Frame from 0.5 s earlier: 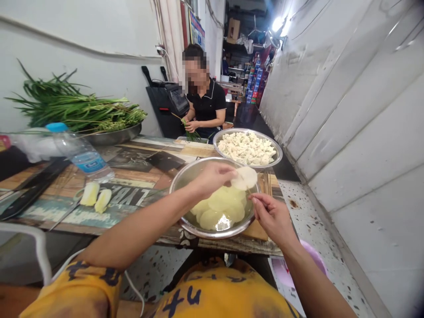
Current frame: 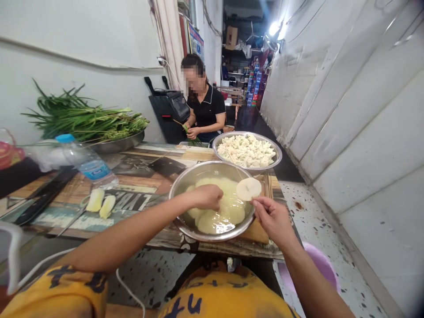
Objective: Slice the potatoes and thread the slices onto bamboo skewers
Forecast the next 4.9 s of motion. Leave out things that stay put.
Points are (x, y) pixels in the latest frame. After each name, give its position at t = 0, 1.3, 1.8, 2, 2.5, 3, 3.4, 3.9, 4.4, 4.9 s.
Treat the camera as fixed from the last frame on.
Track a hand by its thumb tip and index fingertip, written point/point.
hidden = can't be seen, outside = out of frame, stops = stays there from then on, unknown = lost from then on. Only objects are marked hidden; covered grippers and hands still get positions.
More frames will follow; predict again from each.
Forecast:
bamboo skewer: (251, 195) (243, 193) (243, 194) (244, 194) (242, 193) (244, 195) (243, 190) (240, 188) stops
round potato slice: (248, 189) (249, 204) (247, 203) (247, 199) (247, 204) (248, 204) (252, 203) (247, 201) (250, 198) (245, 198)
left hand: (220, 210)/(216, 204) (224, 164)/(220, 166) (224, 167)/(222, 170) (226, 167)/(223, 169) (226, 165)/(221, 168) (224, 163)/(220, 166) (222, 163)/(219, 163) (220, 164)/(220, 161) (221, 163)/(221, 161) (224, 161)/(221, 161)
right hand: (254, 203)/(250, 204) (257, 218)/(253, 223) (255, 215)/(249, 219) (258, 211)/(248, 216) (257, 218)/(250, 219) (256, 222)/(251, 219) (261, 214)/(253, 216) (257, 220)/(252, 212) (257, 209)/(251, 213) (255, 214)/(249, 210)

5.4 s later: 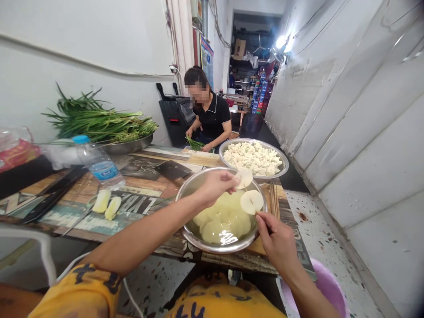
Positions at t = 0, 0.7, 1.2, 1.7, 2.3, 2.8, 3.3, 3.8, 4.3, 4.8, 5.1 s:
bamboo skewer: (250, 196) (261, 189) (258, 190) (249, 203) (248, 203) (246, 199) (250, 199) (249, 198) (250, 200) stops
round potato slice: (252, 202) (265, 197) (262, 200) (255, 214) (254, 216) (251, 209) (256, 208) (256, 211) stops
round potato slice: (243, 178) (257, 174) (253, 177) (242, 192) (241, 193) (239, 187) (243, 186) (243, 187) (243, 190) stops
round potato slice: hidden hidden (234, 183) (228, 169) (227, 167) (231, 170) (232, 172) (233, 168) (230, 172) stops
left hand: (241, 180)/(236, 182) (237, 222)/(242, 207) (237, 180)/(234, 183) (230, 168)/(226, 165) (230, 169)/(226, 167) (232, 173)/(230, 171) (234, 178)/(232, 177) (233, 172)/(231, 173) stops
right hand: (260, 219)/(254, 216) (271, 215)/(266, 211) (270, 220)/(265, 215) (267, 233)/(260, 228) (266, 234)/(259, 231) (262, 227)/(255, 224) (264, 229)/(259, 221) (265, 228)/(259, 226) (269, 231)/(263, 223) (269, 230)/(262, 225) (269, 235)/(262, 226)

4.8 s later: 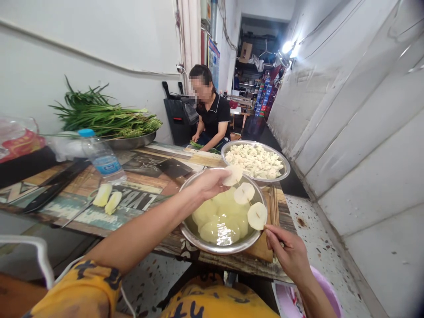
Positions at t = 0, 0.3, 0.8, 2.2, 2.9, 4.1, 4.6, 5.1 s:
bamboo skewer: (251, 204) (251, 204) (253, 207) (256, 205) (250, 203) (253, 201) (254, 192) (252, 188)
round potato slice: (257, 216) (258, 215) (260, 223) (263, 217) (256, 214) (260, 213) (258, 203) (255, 198)
round potato slice: (244, 193) (245, 194) (247, 196) (248, 195) (244, 192) (247, 189) (248, 179) (250, 181)
round potato slice: (233, 175) (232, 175) (236, 173) (233, 174) (232, 173) (236, 176) (240, 170) (240, 163)
left hand: (232, 173)/(234, 170) (235, 172)/(233, 173) (234, 171)/(233, 174) (234, 172)/(235, 171) (235, 172)/(234, 172) (237, 175)/(234, 177) (239, 167)/(242, 172) (252, 182)/(253, 186)
right hand: (268, 234)/(262, 228) (268, 239)/(262, 229) (272, 238)/(266, 244) (273, 236)/(268, 229) (267, 233)/(261, 228) (270, 232)/(263, 228) (265, 222)/(259, 218) (259, 217)/(253, 210)

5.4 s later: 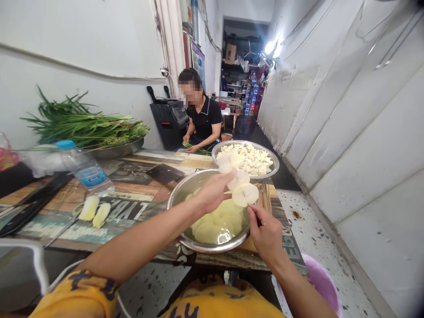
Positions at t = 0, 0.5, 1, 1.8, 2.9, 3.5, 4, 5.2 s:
bamboo skewer: (241, 186) (241, 190) (240, 191) (238, 188) (231, 190) (236, 187) (236, 186) (238, 178)
round potato slice: (245, 194) (245, 199) (243, 199) (242, 194) (234, 195) (242, 191) (241, 193) (244, 182)
round potato slice: (238, 180) (238, 185) (237, 184) (235, 181) (226, 184) (229, 180) (231, 180) (234, 171)
round potato slice: (227, 163) (228, 166) (227, 166) (227, 168) (218, 174) (218, 171) (221, 170) (224, 163)
left hand: (236, 170)/(242, 174) (230, 168)/(232, 167) (230, 169)/(231, 167) (231, 170)/(232, 171) (225, 175)/(226, 173) (225, 171)/(225, 170) (225, 170)/(225, 169) (218, 162)/(222, 168)
right hand: (251, 212)/(246, 207) (251, 216)/(245, 213) (249, 215)/(244, 216) (252, 211)/(247, 212) (244, 213)/(240, 211) (250, 208)/(243, 206) (252, 208)/(245, 213) (249, 193)/(247, 198)

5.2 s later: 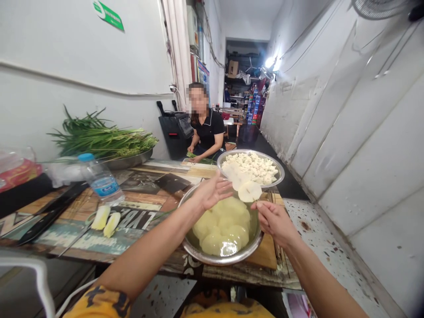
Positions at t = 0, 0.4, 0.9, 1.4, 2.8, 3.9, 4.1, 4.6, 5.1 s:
bamboo skewer: (244, 187) (241, 186) (226, 175) (231, 170) (232, 181) (247, 198) stops
round potato slice: (250, 192) (241, 186) (230, 176) (234, 174) (235, 183) (233, 199) (233, 199) hidden hidden
round potato slice: (240, 181) (231, 178) (219, 170) (227, 165) (226, 174) (221, 200) hidden hidden hidden
round potato slice: (231, 173) (219, 171) (206, 162) (218, 157) (214, 169) hidden hidden hidden hidden
round potato slice: hidden hidden hidden hidden hidden hidden (220, 210) (230, 207) (231, 206)
left hand: (224, 172)/(229, 178) (224, 174)/(229, 182) (239, 202)/(234, 208) (225, 170)/(228, 173) (221, 172)/(221, 169) (218, 212)/(215, 215) (226, 206)/(225, 209) (233, 210)/(230, 212) (233, 205)/(229, 208)
right hand: (256, 203)/(254, 208) (247, 190)/(246, 195) (241, 186)/(239, 192) (242, 186)/(238, 192) (244, 195)/(241, 202) (261, 185)/(260, 188) (276, 208)/(280, 216) (273, 214)/(275, 219) (275, 212)/(274, 216)

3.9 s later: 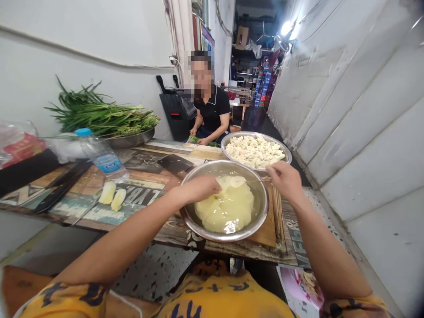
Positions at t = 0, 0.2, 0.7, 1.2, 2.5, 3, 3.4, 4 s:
round potato slice: hidden (222, 192) (232, 189) (234, 188) (229, 174) (231, 175) stops
bamboo skewer: hidden hidden hidden (276, 198) (243, 200) stops
left hand: (220, 193)/(217, 197) (228, 188)/(227, 191) (235, 192)/(231, 194) (236, 188)/(231, 190) (231, 171)/(224, 173) (233, 172)/(225, 173) (233, 173)/(229, 174) (236, 172)/(229, 173)
right hand: (266, 169)/(265, 172) (279, 193)/(282, 201) (274, 198)/(276, 203) (277, 196)/(276, 201) (253, 220)/(245, 208) (254, 219)/(246, 209) (250, 214)/(243, 207) (252, 214)/(246, 206)

